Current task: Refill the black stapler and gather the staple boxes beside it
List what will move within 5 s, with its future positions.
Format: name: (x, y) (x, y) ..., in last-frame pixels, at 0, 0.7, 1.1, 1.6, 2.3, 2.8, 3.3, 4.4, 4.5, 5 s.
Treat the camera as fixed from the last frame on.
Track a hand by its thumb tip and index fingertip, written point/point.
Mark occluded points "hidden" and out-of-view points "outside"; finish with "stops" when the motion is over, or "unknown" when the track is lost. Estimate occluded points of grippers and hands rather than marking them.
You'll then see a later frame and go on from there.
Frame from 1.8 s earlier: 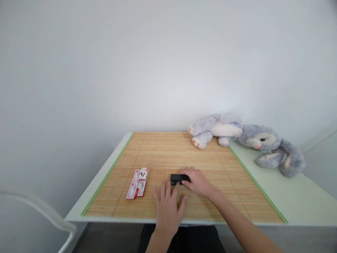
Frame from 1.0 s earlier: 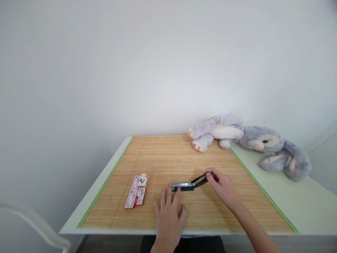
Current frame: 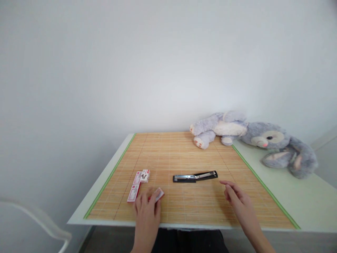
black stapler: (195, 177) (195, 177) (195, 177) (195, 177) (195, 177) (195, 177) (195, 177) (198, 187) stops
red and white sliding staple box: (157, 195) (191, 196) (193, 195) (183, 196) (191, 196) (192, 197) (193, 200) stops
silver strip of staples: hidden hidden hidden hidden (194, 193) (194, 195) (193, 197) (186, 186) (185, 186) hidden
left hand: (157, 200)/(160, 190) (185, 203)/(185, 190) (179, 202)/(179, 192) (179, 202)/(180, 192) (180, 202)/(180, 192) (188, 205)/(187, 195) (178, 183)/(175, 173) (184, 194)/(182, 186) stops
right hand: (227, 187)/(222, 183) (204, 196)/(204, 195) (202, 203)/(198, 192) (188, 192)/(189, 196) (200, 196)/(200, 196) (199, 203)/(194, 195) (191, 200)/(189, 197) (192, 191)/(192, 189) (193, 194)/(192, 190) (201, 190)/(198, 178)

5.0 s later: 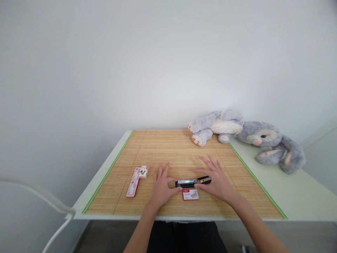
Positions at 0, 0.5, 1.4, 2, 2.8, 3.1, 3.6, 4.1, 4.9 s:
black stapler: (194, 183) (198, 182) (185, 181) (189, 180) (196, 180) (196, 182) (194, 184) stops
red and white sliding staple box: (191, 195) (191, 195) (191, 195) (191, 195) (182, 190) (185, 191) (187, 191) stops
left hand: (181, 189)/(178, 182) (181, 189)/(178, 182) (182, 190)/(178, 183) (178, 184)/(178, 173) (189, 200)/(185, 182) (187, 202)/(185, 183) (189, 204)/(188, 184) (186, 200)/(181, 174) (137, 178)/(124, 171)
right hand: (198, 185)/(196, 174) (221, 181)/(218, 174) (182, 184)/(181, 178) (194, 184)/(197, 181) (197, 190)/(199, 183) (201, 199)/(199, 183) (199, 199)/(197, 188) (200, 201)/(198, 182) (200, 201)/(199, 177)

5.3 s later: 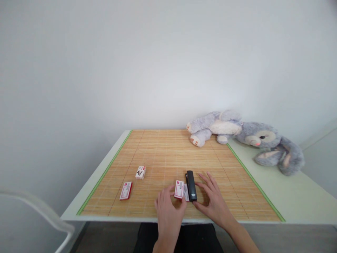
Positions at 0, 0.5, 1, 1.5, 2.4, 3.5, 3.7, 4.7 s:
red staple box with white label: (126, 190) (126, 190) (126, 190) (126, 190) (176, 193) (184, 191) stops
small white staple box: (141, 172) (141, 172) (141, 172) (141, 172) (141, 172) (141, 172) (143, 172) (182, 177)
left hand: (182, 199)/(176, 187) (183, 205)/(183, 192) (183, 202)/(185, 194) (159, 198)/(154, 186) (176, 202)/(174, 186) (139, 170)/(137, 170) (140, 169)/(136, 173) (179, 174)/(177, 179)

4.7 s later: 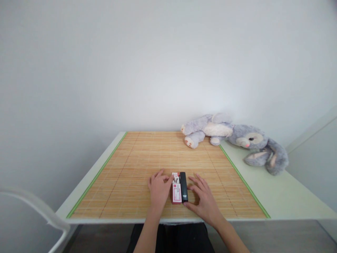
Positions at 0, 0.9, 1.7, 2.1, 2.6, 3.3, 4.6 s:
black stapler: (184, 186) (184, 186) (184, 186) (184, 186) (186, 186) (222, 183) (222, 181)
red staple box with white label: (177, 193) (177, 193) (177, 193) (177, 193) (179, 192) (216, 188) (216, 187)
small white staple box: (176, 178) (175, 177) (176, 177) (176, 177) (178, 178) (211, 174) (210, 173)
left hand: (172, 176)/(171, 181) (178, 204)/(177, 184) (180, 205)/(174, 180) (171, 205)/(170, 180) (176, 205)/(176, 183) (216, 200)/(210, 177) (213, 194)/(210, 178)
right hand: (187, 203)/(188, 192) (187, 203)/(188, 193) (187, 204)/(187, 188) (187, 204)/(186, 187) (189, 203)/(188, 190) (226, 198)/(222, 186) (227, 199)/(223, 184)

